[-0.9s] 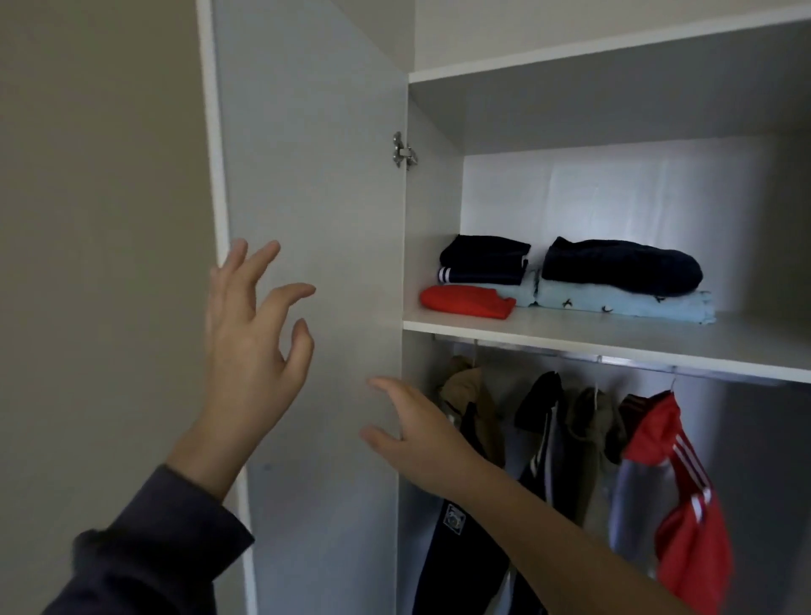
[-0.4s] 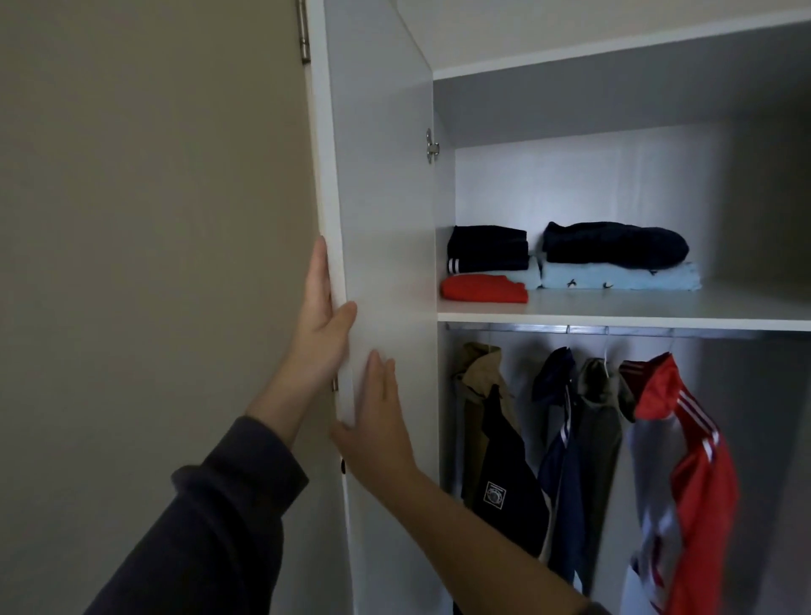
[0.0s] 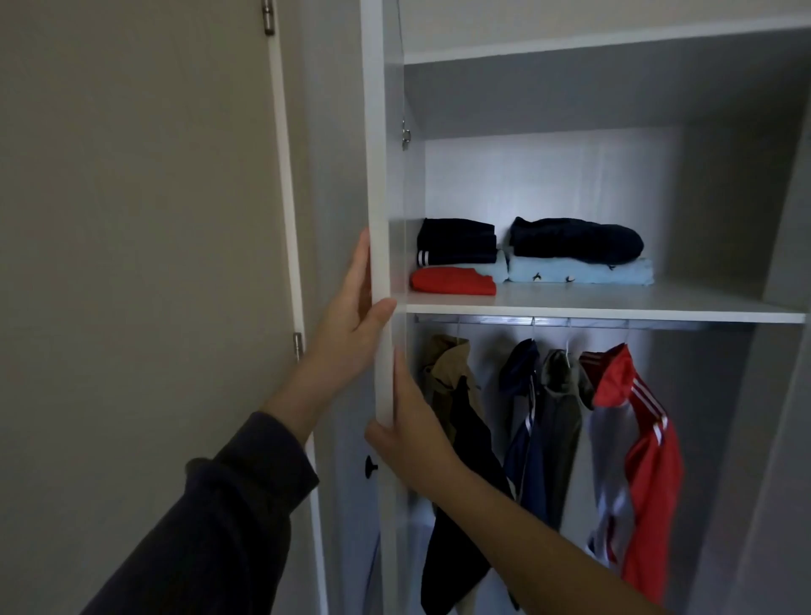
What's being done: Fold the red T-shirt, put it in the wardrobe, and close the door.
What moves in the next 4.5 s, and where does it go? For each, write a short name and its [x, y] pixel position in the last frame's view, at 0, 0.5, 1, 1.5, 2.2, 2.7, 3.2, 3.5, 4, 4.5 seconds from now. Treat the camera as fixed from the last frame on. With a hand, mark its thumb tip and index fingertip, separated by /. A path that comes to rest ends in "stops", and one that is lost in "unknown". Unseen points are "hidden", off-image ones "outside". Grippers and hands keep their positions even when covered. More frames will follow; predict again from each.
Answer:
white wardrobe door: [390, 311] [516, 285] [516, 274] [492, 273] [631, 404] stops
white wardrobe door: [788, 507] [788, 507] [788, 507] [788, 507] [788, 507] outside outside [771, 295] [712, 271] [705, 280]
left hand: [393, 296]/[367, 233] [605, 285]/[596, 224] [546, 318]/[577, 272] [542, 319]/[564, 279] outside outside outside [668, 282]/[646, 250] [616, 282]/[602, 237] [612, 278]/[600, 237]
right hand: [360, 420]/[391, 343] [578, 386]/[573, 379] [590, 378]/[592, 340] [579, 362]/[571, 334] outside outside outside [657, 405]/[652, 410] [611, 377]/[602, 378] [604, 378]/[597, 372]

